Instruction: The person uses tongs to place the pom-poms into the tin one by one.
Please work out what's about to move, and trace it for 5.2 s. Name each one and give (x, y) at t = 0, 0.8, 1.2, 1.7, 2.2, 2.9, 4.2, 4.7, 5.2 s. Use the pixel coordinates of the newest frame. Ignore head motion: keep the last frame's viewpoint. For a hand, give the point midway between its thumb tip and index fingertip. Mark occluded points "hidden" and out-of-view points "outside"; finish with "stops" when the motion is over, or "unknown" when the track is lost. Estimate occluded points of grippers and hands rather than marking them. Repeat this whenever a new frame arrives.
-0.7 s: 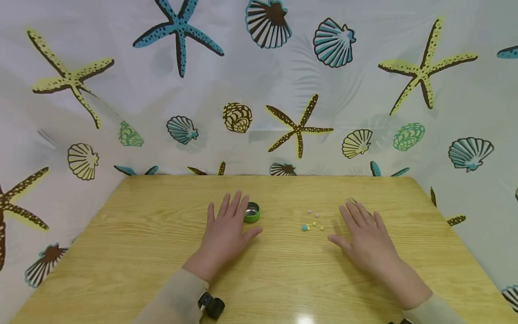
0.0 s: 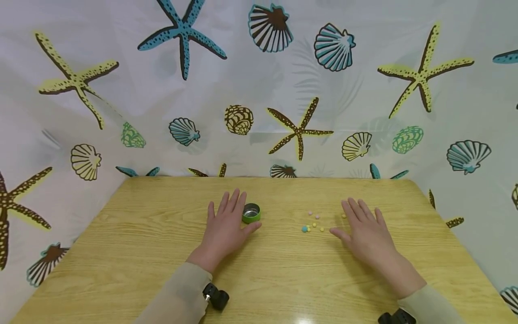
small green tin: (252, 213) (252, 213) (252, 213) (252, 213) (251, 213) (260, 216) hidden (276, 222) (276, 222)
left hand: (240, 202) (240, 201) (240, 201) (241, 201) (241, 204) (251, 208) unknown
right hand: (316, 209) (326, 206) (331, 205) (337, 206) (338, 207) (339, 206) (339, 207) (339, 207) (344, 205)

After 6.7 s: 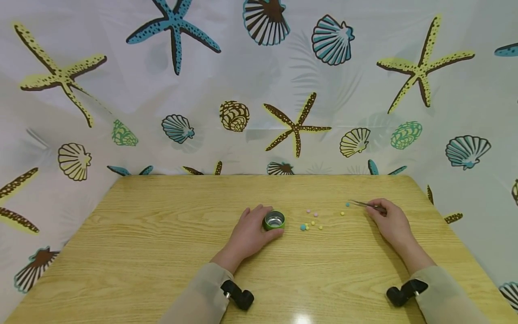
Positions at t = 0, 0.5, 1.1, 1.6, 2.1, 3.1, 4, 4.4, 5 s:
metal tweezer tongs: (368, 205) (368, 207) (369, 206) (351, 200) (321, 202) (297, 213) (325, 220) stops
small blue pom-pom: (347, 204) (347, 204) (348, 203) (331, 197) (301, 201) (276, 218) hidden hidden hidden
right hand: (342, 201) (342, 203) (342, 201) (327, 196) (301, 200) (279, 210) (303, 217) stops

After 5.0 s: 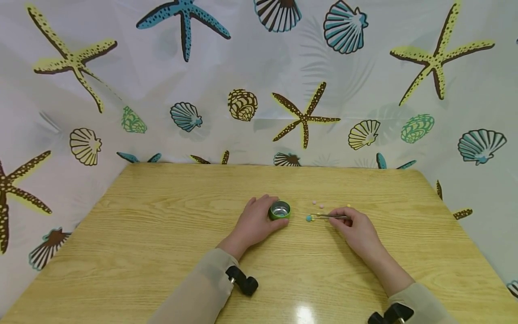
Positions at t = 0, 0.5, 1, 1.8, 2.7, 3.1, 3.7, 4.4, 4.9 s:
metal tweezer tongs: (330, 216) (330, 216) (330, 215) (317, 203) (305, 207) (305, 206) (326, 194) (358, 196) (370, 203)
large blue pom-pom: (309, 219) (309, 219) (309, 216) (295, 203) (284, 210) (280, 214) stops
right hand: (309, 212) (309, 212) (310, 211) (297, 200) (285, 203) (286, 202) (303, 191) (332, 192) (342, 198)

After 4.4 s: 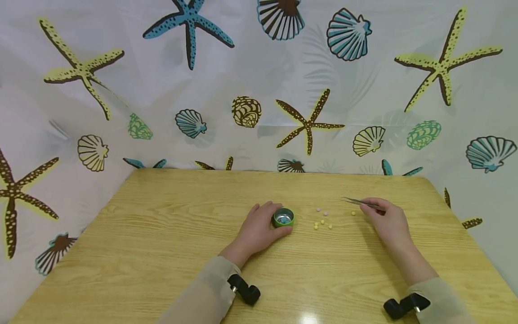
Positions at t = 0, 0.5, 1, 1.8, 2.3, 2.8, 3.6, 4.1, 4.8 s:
metal tweezer tongs: (363, 202) (376, 210) (376, 213) (377, 215) (377, 214) (367, 207) (325, 202) (313, 211) (308, 214)
yellow pom-pom: (354, 213) (354, 213) (354, 213) (354, 213) (354, 213) (343, 205) (301, 203) (291, 213) (286, 218)
right hand: (336, 198) (347, 204) (349, 208) (350, 209) (350, 208) (340, 202) (304, 198) (294, 206) (289, 209)

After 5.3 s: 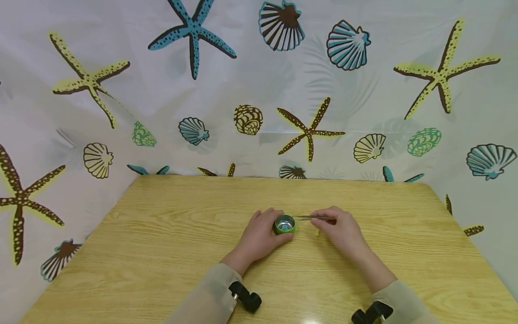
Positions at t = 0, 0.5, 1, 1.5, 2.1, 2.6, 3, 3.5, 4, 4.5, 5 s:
metal tweezer tongs: (312, 218) (328, 209) (342, 209) (342, 212) (341, 214) (341, 215) (341, 215) (341, 215) (341, 213) (337, 210) (324, 212)
pink pom-pom: (319, 216) (319, 216) (319, 216) (319, 216) (319, 216) (319, 216) (319, 216) (320, 216) (320, 214) (315, 209) (302, 211)
right hand: (293, 212) (306, 205) (318, 204) (319, 208) (319, 209) (318, 209) (318, 209) (318, 210) (319, 208) (316, 205) (304, 207)

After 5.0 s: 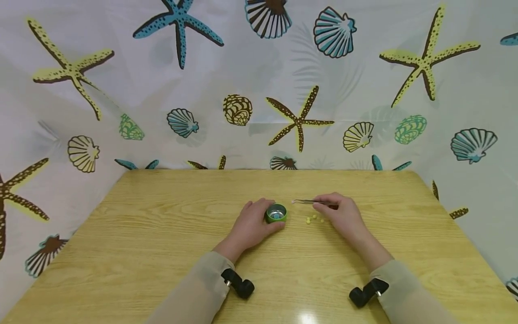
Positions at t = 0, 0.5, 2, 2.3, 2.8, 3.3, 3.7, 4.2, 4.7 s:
metal tweezer tongs: (315, 202) (305, 206) (311, 203) (324, 198) (334, 198) (338, 201) (339, 204) stops
pink pom-pom: (293, 202) (283, 207) hidden hidden hidden hidden hidden hidden hidden
right hand: (295, 198) (285, 202) (291, 199) (302, 195) (310, 195) (314, 198) (315, 201) stops

